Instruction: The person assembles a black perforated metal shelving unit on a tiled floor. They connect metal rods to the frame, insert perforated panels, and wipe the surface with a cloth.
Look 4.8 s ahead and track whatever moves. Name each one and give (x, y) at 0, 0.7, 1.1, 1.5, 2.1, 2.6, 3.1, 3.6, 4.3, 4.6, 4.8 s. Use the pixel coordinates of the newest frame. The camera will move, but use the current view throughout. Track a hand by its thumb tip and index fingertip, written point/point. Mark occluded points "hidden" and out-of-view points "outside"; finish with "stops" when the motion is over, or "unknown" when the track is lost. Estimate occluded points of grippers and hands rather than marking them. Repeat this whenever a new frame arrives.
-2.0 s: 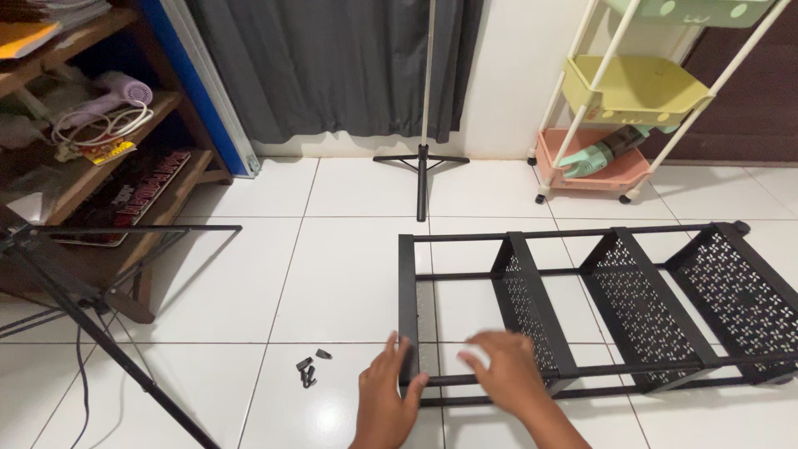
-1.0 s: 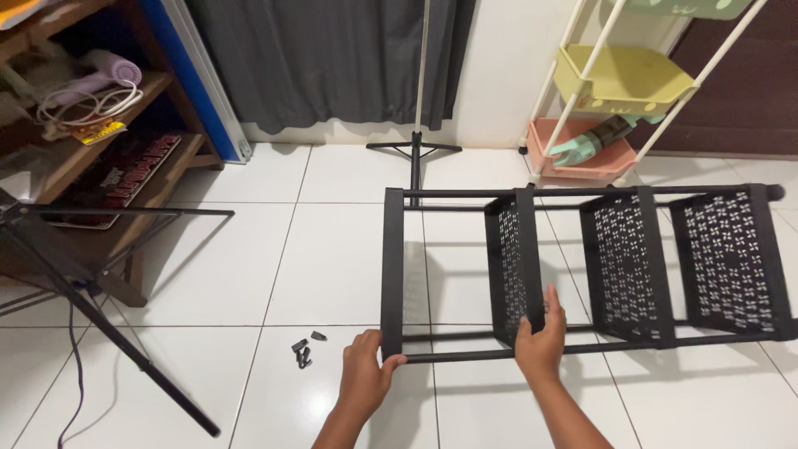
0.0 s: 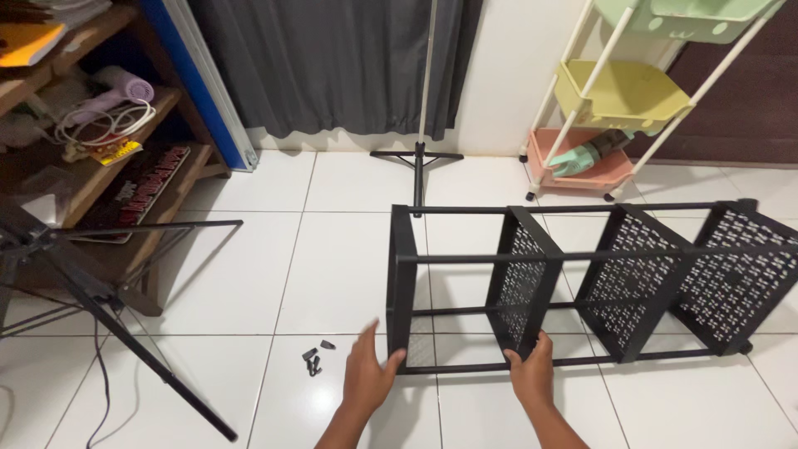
short black rod: (458, 210) (475, 219) (469, 225) stops
short black rod: (479, 258) (490, 296) (492, 302) (490, 299) (488, 298) (488, 294) (488, 301) stops
left hand: (403, 351)/(375, 320) (433, 307)/(423, 273) (426, 318)/(422, 285) (422, 319)/(427, 289) (422, 320)/(428, 289) (422, 322)/(428, 284) (429, 317)/(429, 287) (419, 321)/(426, 288) (412, 322)/(425, 291) stops
right hand: (507, 351)/(538, 332) (486, 358)/(494, 360) (431, 323)/(437, 310) (430, 314)/(438, 311) (427, 312)/(438, 309) (422, 309)/(435, 308) (424, 317)/(436, 302) (424, 312)/(436, 298) (425, 318)/(433, 296) (427, 316)/(441, 304) (422, 314)/(439, 315)

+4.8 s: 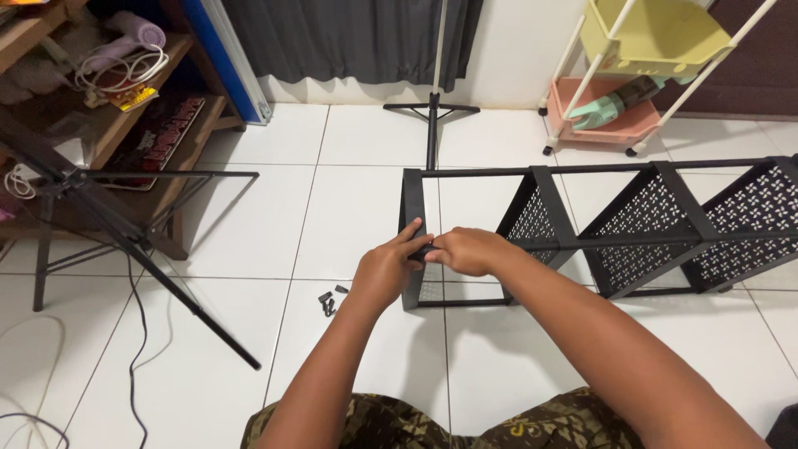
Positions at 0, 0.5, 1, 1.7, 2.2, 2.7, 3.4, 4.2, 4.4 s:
black perforated shelving rack: (632, 232) (632, 232) (637, 232) (648, 231) (646, 255) (651, 268) (662, 272) stops
black perforated tray: (413, 233) (410, 233) (410, 234) (412, 235) (416, 259) (412, 276) (416, 285) stops
short black rod: (475, 172) (474, 173) (475, 173) (480, 177) (492, 209) (494, 232) (501, 233) stops
short black rod: (493, 248) (490, 250) (490, 249) (492, 271) (494, 316) (494, 338) (497, 345) stops
left hand: (417, 267)/(429, 240) (414, 268)/(429, 239) (410, 267)/(425, 241) (429, 231)/(394, 189) (431, 264)/(399, 215) (433, 252)/(434, 229) (434, 249)/(439, 234) (437, 262)/(437, 241) (430, 260)/(434, 241)
right hand: (426, 259)/(442, 261) (423, 263)/(442, 255) (426, 265)/(438, 263) (427, 286)/(449, 282) (434, 221)/(435, 210) (434, 250)/(444, 240) (438, 246)/(450, 240) (440, 258)/(450, 251) (447, 254)/(445, 251)

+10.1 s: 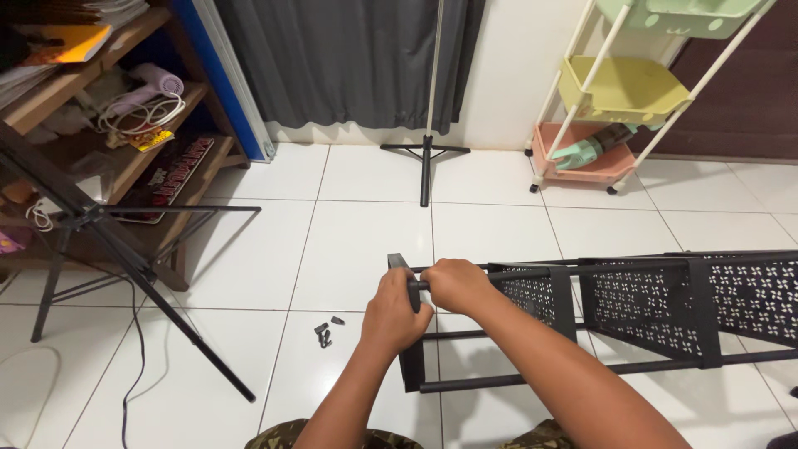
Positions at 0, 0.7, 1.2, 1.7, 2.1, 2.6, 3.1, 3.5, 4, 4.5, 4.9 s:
black perforated shelving rack: (636, 309) (633, 310) (637, 313) (638, 313) (638, 312) (653, 314) (645, 310) (640, 308) (625, 297) stops
black perforated tray: (407, 322) (402, 323) (400, 324) (403, 322) (400, 319) (368, 311) (385, 286) (366, 298) (363, 305) stops
short black rod: (484, 277) (483, 280) (483, 284) (483, 283) (484, 282) (506, 282) (508, 291) (509, 303) (499, 327) (495, 341) (480, 339)
short black rod: (486, 382) (486, 382) (486, 382) (486, 382) (486, 382) (497, 376) (499, 380) (498, 385) (479, 370) (474, 361) (462, 354)
left hand: (422, 303)/(409, 276) (418, 306)/(406, 279) (419, 308)/(408, 281) (422, 308)/(411, 282) (422, 305)/(410, 274) (359, 303)/(346, 273) (381, 348)/(366, 312) (375, 360)/(377, 327) (379, 377)/(372, 346) (379, 376)/(384, 366) (391, 372)/(392, 352)
right hand: (441, 288)/(430, 288) (438, 289)/(432, 290) (440, 303)/(436, 307) (438, 299)/(431, 295) (433, 293)/(427, 289) (456, 281)/(449, 280) (459, 292)/(454, 294) (460, 302)/(452, 303) (454, 326)/(446, 328) (450, 340)/(441, 337) (521, 310)/(526, 290)

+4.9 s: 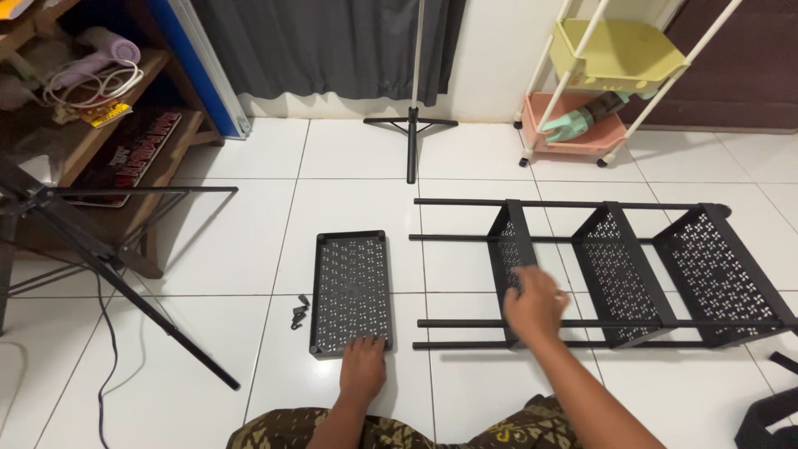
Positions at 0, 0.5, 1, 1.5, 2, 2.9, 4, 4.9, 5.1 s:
black perforated shelving rack: (617, 274) (615, 274) (614, 275) (611, 274) (608, 275) (599, 263) stops
black perforated tray: (352, 293) (359, 288) (359, 288) (359, 288) (359, 288) (352, 278) (330, 276) stops
short black rod: (471, 323) (462, 318) (446, 322) (446, 316) (443, 312) (451, 307) (445, 308) (345, 275) (325, 288)
left hand: (380, 357)/(382, 337) (447, 347)/(445, 315) (491, 327)/(476, 325) (492, 324)/(478, 322) (463, 320)/(450, 318) (368, 342)/(375, 335) (443, 315)/(437, 305) (334, 305)/(331, 286) (324, 315)/(315, 299)

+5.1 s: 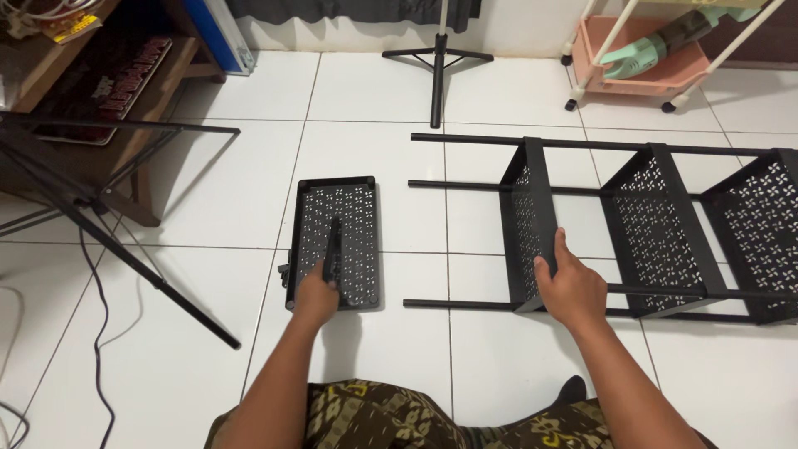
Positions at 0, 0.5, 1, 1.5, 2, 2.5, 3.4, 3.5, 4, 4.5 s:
black perforated shelving rack: (658, 231) (659, 232) (660, 227) (660, 223) (672, 205) (657, 188) (649, 196) (650, 195) (653, 202) (650, 210)
short black rod: (332, 253) (349, 254) (372, 235) stops
short black rod: (458, 304) (458, 304) (459, 302) (459, 308) (464, 282) (460, 269) (453, 276) (447, 278) (344, 239) (370, 241)
left hand: (331, 282)/(322, 264) (360, 285)/(349, 271) (444, 317)/(444, 292) (435, 313)/(432, 305) (447, 282)/(436, 281) (453, 278)/(438, 272) (442, 282)/(434, 272) (435, 282)/(426, 278) (347, 258)/(340, 249) (379, 269)/(370, 256)
right hand: (539, 260)/(563, 230) (539, 262)/(563, 232) (532, 266)/(561, 229) (541, 264)/(554, 231) (533, 260)/(598, 228) (526, 259)/(546, 262) (515, 274)/(537, 277) (518, 272)/(539, 275) (526, 274)/(548, 273) (519, 279)/(539, 285)

